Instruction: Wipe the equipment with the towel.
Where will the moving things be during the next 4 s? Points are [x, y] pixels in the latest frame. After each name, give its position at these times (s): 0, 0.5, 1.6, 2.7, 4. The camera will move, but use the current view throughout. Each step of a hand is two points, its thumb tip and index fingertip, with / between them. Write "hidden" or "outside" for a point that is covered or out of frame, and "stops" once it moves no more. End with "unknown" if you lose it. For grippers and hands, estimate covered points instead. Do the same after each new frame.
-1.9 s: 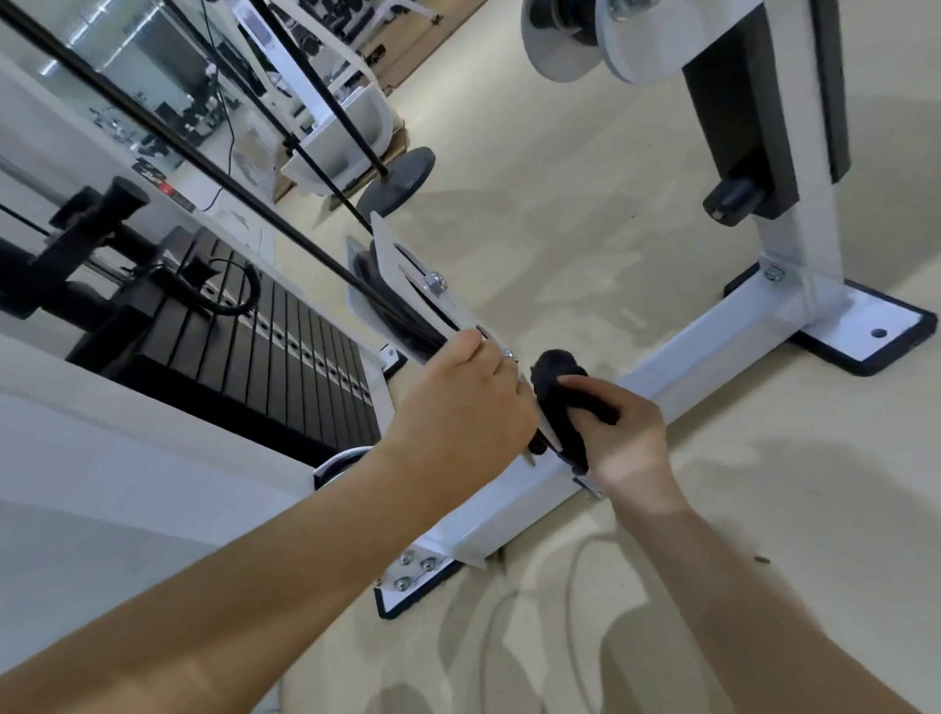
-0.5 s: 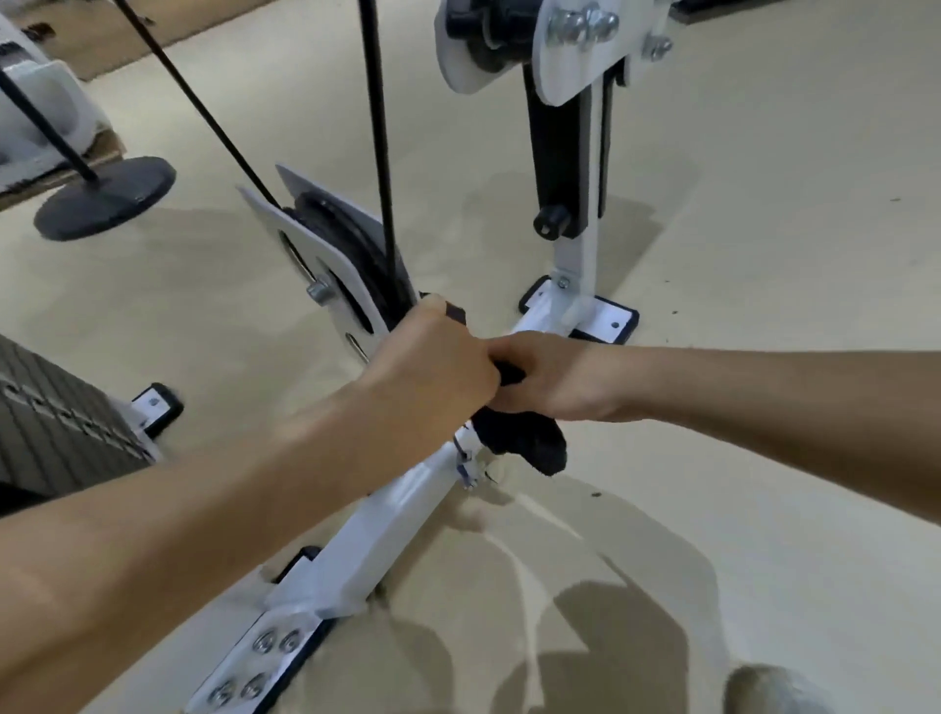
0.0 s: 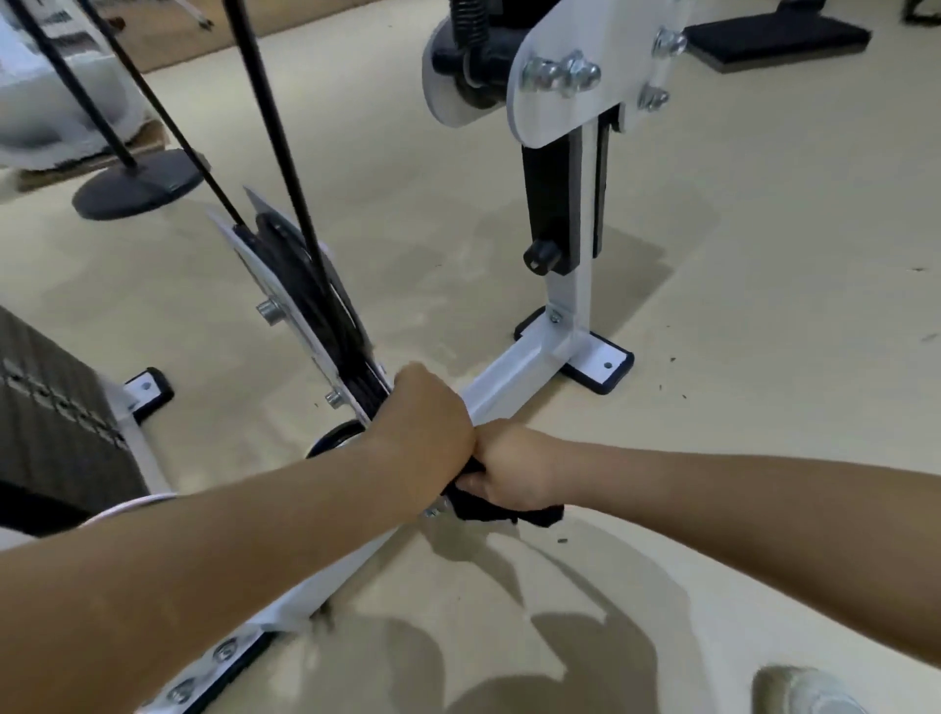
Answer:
black towel: [493, 504] [482, 429] [562, 338] [566, 326] [591, 349]
left hand: [433, 415]/[429, 431] [423, 426]/[431, 437] [554, 342]/[534, 310] [558, 362]/[550, 307] [602, 372]/[609, 352]
right hand: [460, 471]/[470, 481] [482, 426]/[461, 412] [573, 350]/[589, 357] [586, 334]/[583, 343] [593, 346]/[585, 344]

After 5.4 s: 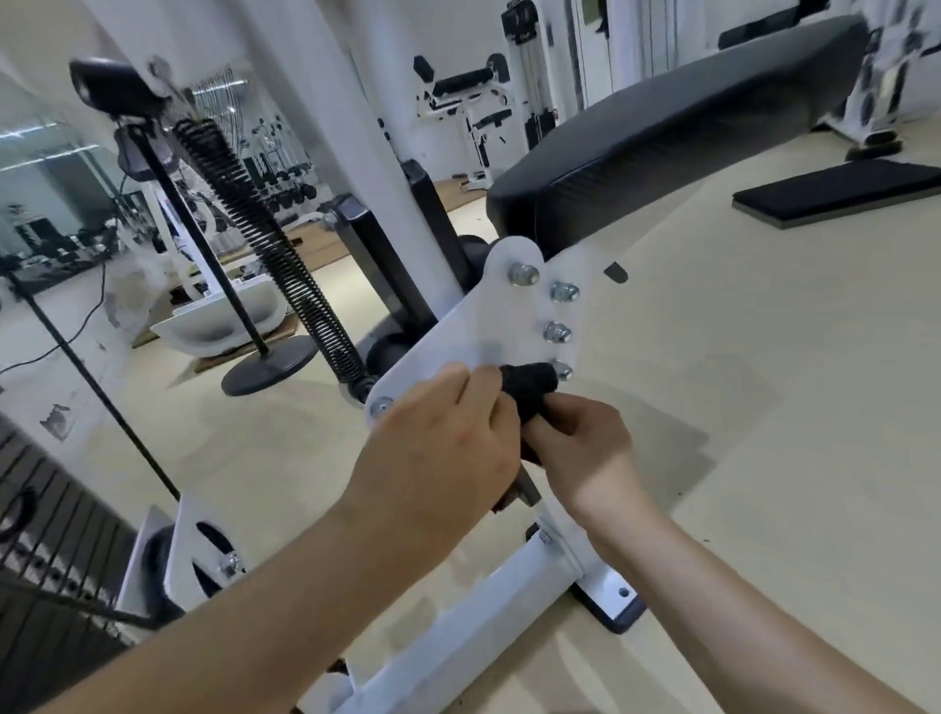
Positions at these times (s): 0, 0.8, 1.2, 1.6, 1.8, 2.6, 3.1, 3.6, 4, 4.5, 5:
black towel: [526, 389] [432, 383] [503, 303] [508, 391] [535, 360] [556, 339] [562, 387] [528, 313] [483, 363] [450, 398] [413, 422]
left hand: [468, 410]/[477, 429] [401, 394]/[381, 390] [446, 338]/[455, 348] [456, 350]/[469, 326] [454, 345]/[466, 320] [474, 350]/[489, 291] [462, 379]/[477, 310] [443, 361]/[445, 339] [381, 384]/[398, 373] [354, 406]/[350, 426] [332, 414]/[330, 410]
right hand: [520, 411]/[518, 452] [430, 391]/[429, 352] [489, 316]/[486, 299] [525, 309]/[519, 301] [553, 284]/[533, 261] [579, 296]/[566, 256] [572, 367]/[567, 313] [516, 362]/[517, 301] [503, 339]/[475, 284] [403, 461]/[368, 469] [470, 413]/[415, 387]

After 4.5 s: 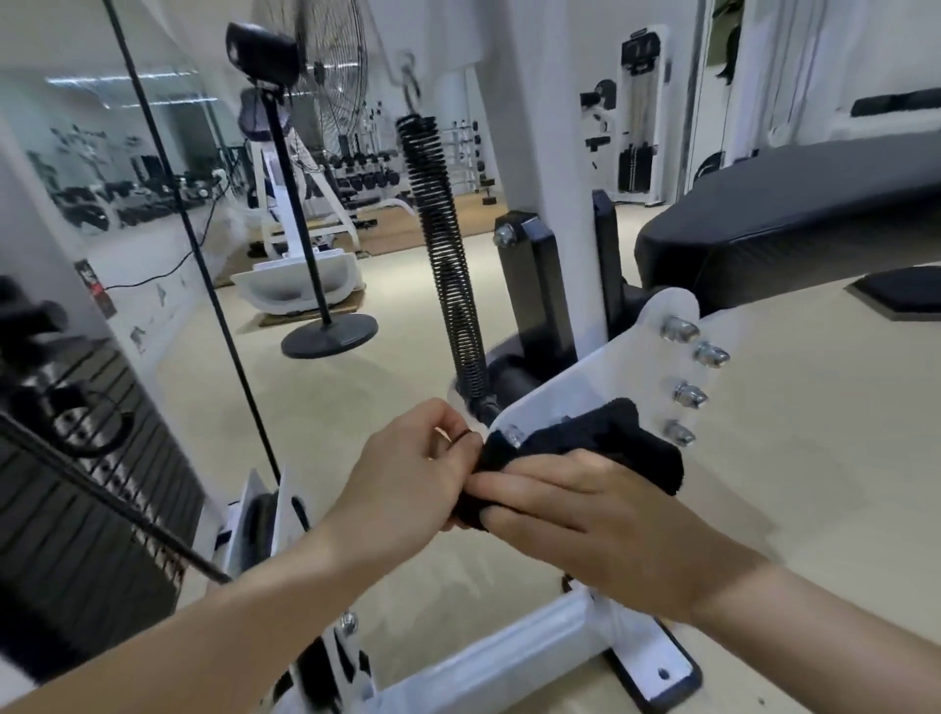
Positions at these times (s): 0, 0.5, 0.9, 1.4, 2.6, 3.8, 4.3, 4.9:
black towel: [581, 445] [538, 460] [545, 430] [592, 305] [597, 237] [465, 10] outside outside
left hand: [473, 425]/[469, 446] [450, 427]/[454, 425] [538, 444]/[531, 404] [557, 340]/[556, 347] [556, 255]/[571, 203] [427, 167]/[413, 97] [436, 175]/[399, 68] outside
right hand: [522, 499]/[480, 496] [601, 467]/[551, 425] [591, 430]/[564, 410] [616, 282]/[598, 263] [591, 266]/[577, 225] [440, 10]/outside outside outside

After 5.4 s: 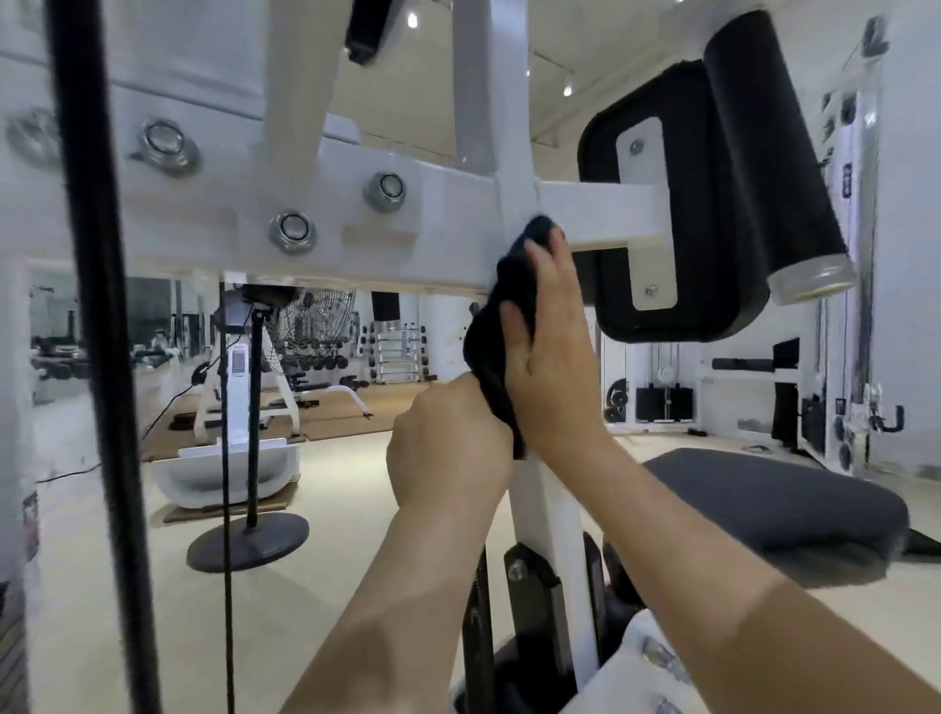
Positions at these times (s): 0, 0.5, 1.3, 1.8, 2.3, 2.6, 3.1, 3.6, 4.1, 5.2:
black towel: [503, 324] [591, 631] outside [636, 682] [678, 691] outside outside [706, 659] [747, 647] [771, 586]
left hand: [468, 408]/[473, 415] [477, 451]/[468, 387] [617, 698]/[602, 679] [603, 707]/[599, 693] [650, 678]/[639, 630] [652, 704]/[649, 656] outside/[672, 684] outside/[703, 658] [739, 682]/[722, 650] [773, 658]/[747, 598]
right hand: [511, 300]/[531, 241] [613, 626]/[585, 587] outside/[583, 681] [622, 695]/[606, 664] [685, 668]/[670, 626] outside outside/[692, 692] [703, 666]/[690, 642] [705, 664]/[692, 633] [768, 602]/[771, 592]

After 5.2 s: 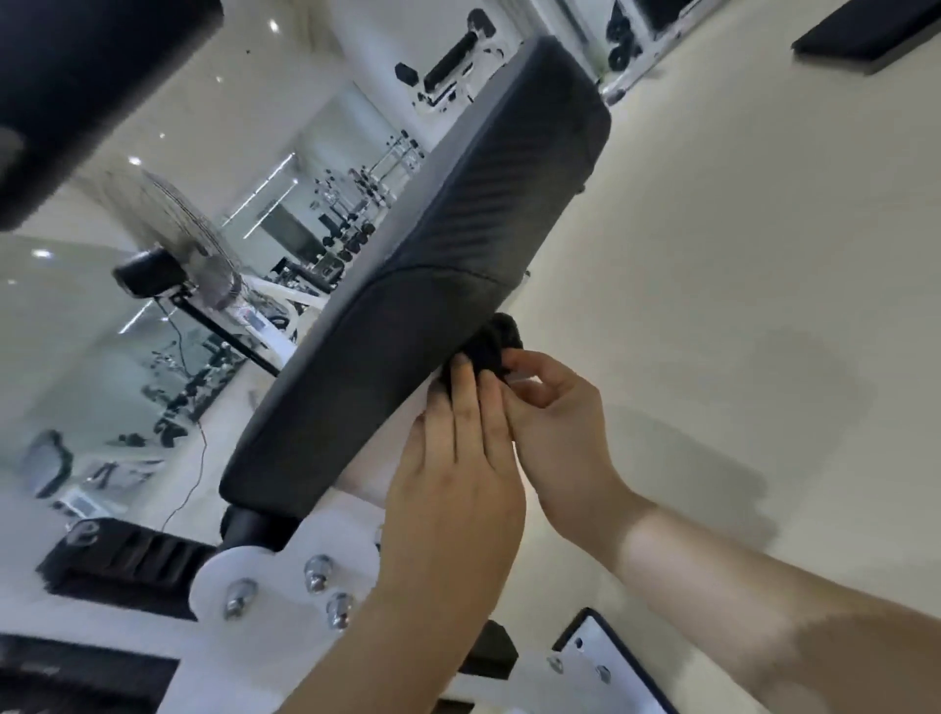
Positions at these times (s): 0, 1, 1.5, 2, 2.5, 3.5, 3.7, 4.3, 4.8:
black towel: [485, 346] [495, 329] [501, 320] [475, 369] [514, 291] [472, 367] [428, 424] [399, 477] [484, 371]
right hand: [485, 373]/[487, 356] [524, 355]/[504, 335] [527, 319]/[518, 284] [501, 348]/[506, 325] [543, 298]/[522, 265] [475, 372]/[461, 356] [430, 444]/[415, 424] [412, 499]/[392, 491] [482, 381]/[469, 391]

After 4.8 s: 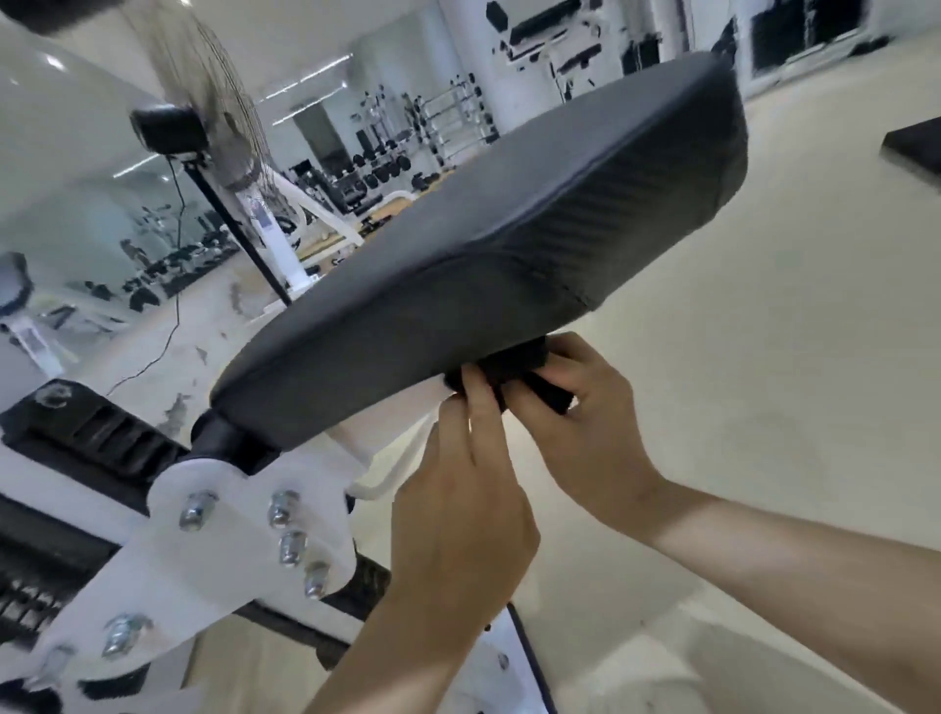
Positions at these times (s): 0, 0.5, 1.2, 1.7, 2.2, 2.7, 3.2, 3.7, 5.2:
black towel: [507, 368] [598, 281] [574, 304] [487, 377] [492, 379] [515, 390] [530, 320] [542, 260] [531, 316]
left hand: [480, 510]/[457, 379] [596, 434]/[573, 303] [556, 443]/[543, 334] [482, 492]/[459, 381] [492, 494]/[473, 375] [508, 471]/[491, 373] [548, 470]/[526, 363] [633, 381]/[558, 321] [577, 421]/[537, 339]
right hand: [503, 378]/[488, 384] [605, 301]/[608, 282] [592, 293]/[596, 261] [497, 390]/[487, 346] [497, 376]/[478, 346] [523, 356]/[508, 342] [521, 343]/[511, 332] [549, 301]/[547, 257] [548, 348]/[514, 295]

